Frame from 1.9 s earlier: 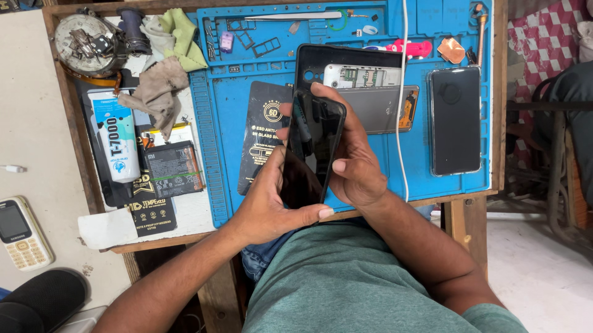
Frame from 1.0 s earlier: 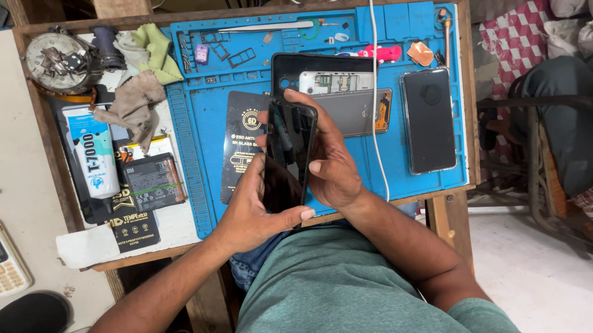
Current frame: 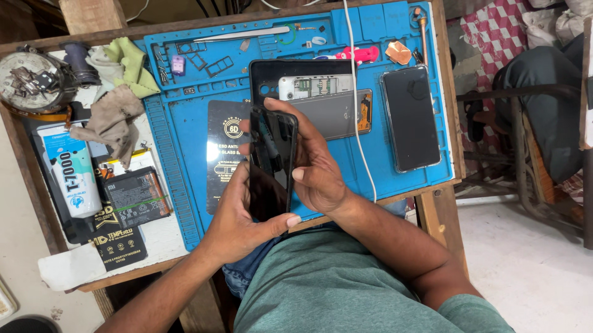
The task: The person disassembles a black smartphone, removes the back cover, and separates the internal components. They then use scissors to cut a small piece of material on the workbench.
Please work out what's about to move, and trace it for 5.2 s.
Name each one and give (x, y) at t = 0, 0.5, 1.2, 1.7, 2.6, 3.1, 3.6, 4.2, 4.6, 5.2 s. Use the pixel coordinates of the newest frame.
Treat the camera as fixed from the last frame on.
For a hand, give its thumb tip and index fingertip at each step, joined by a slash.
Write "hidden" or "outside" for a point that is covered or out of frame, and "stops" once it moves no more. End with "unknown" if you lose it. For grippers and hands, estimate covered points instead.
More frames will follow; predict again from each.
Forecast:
black smartphone: (271, 166) (269, 165) (274, 166) (271, 166) (272, 167) (275, 167) (247, 167) (226, 148) (208, 161) (208, 162)
left hand: (296, 220)/(273, 159) (294, 217)/(274, 161) (299, 218)/(277, 158) (298, 221)/(275, 158) (298, 222)/(276, 161) (295, 228)/(274, 164) (210, 165)/(194, 142) (219, 165)/(175, 119) (240, 172)/(187, 124) (240, 168)/(187, 129)
right hand: (295, 176)/(270, 102) (291, 174)/(269, 102) (295, 173)/(270, 102) (294, 173)/(269, 102) (293, 176)/(269, 103) (309, 179)/(280, 104) (305, 171)/(298, 157) (267, 189)/(258, 166) (261, 206)/(246, 176) (263, 188)/(252, 182)

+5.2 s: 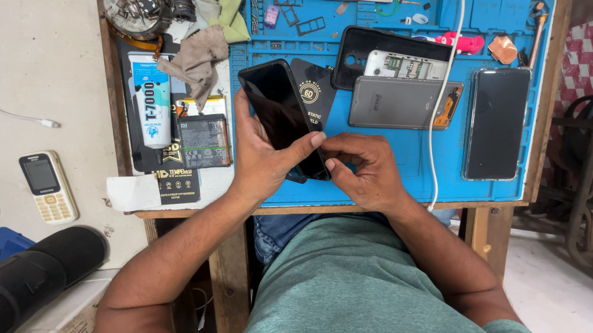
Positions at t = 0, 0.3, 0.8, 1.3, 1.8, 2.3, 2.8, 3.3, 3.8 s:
black smartphone: (284, 120) (283, 120) (285, 122) (294, 123) (316, 145) (325, 153) (333, 156) (338, 166) (347, 176)
left hand: (319, 134)/(273, 81) (321, 136)/(276, 83) (317, 135)/(280, 88) (323, 158)/(280, 91) (348, 184)/(306, 110) (352, 193)/(314, 110) (332, 189)/(315, 116) (339, 192)/(326, 131) (337, 198)/(344, 138)
right hand: (329, 161)/(319, 152) (329, 160)/(319, 148) (329, 152)/(320, 135) (334, 150)/(328, 130) (347, 124)/(349, 93) (360, 113)/(358, 105) (380, 147)/(378, 141) (392, 168)/(350, 134) (375, 186)/(358, 145)

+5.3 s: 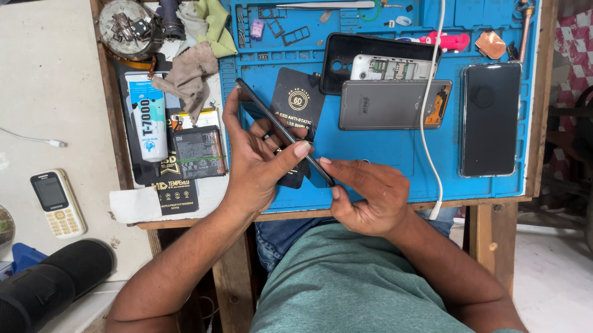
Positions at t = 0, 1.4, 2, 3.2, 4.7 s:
black smartphone: (283, 132) (287, 142) (290, 146) (289, 139) (319, 155)
left hand: (302, 146)/(241, 88) (313, 170)/(247, 97) (328, 174)/(254, 91) (326, 176)/(243, 85) (338, 194)/(287, 97)
right hand: (329, 184)/(327, 161) (326, 175)/(323, 154) (329, 168)/(320, 141) (334, 197)/(325, 160) (348, 127)/(337, 100)

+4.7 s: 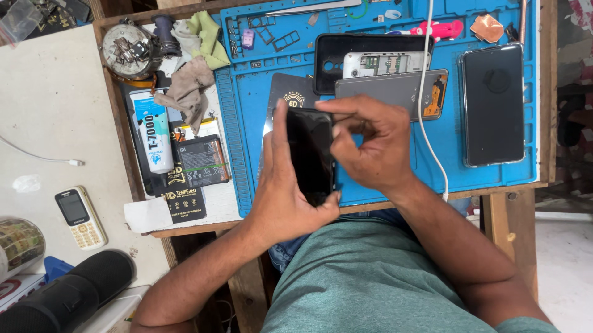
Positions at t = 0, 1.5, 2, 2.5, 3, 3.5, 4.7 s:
black smartphone: (310, 155) (258, 136) (242, 136) (234, 131) (226, 123) (227, 135) (243, 135)
black phone back cover: hidden (323, 121) (352, 108) (342, 116) (340, 167) (340, 166) (349, 171)
left hand: (334, 193)/(273, 102) (246, 161)/(278, 113) (237, 166)/(263, 85) (237, 144)/(253, 81) (222, 125)/(239, 83) (221, 123)/(237, 93) (248, 146)/(222, 72)
right hand: (339, 126)/(324, 101) (353, 134)/(354, 92) (387, 116)/(389, 82) (378, 129)/(378, 91) (368, 153)/(353, 140) (362, 157)/(357, 138) (289, 200)/(281, 160)

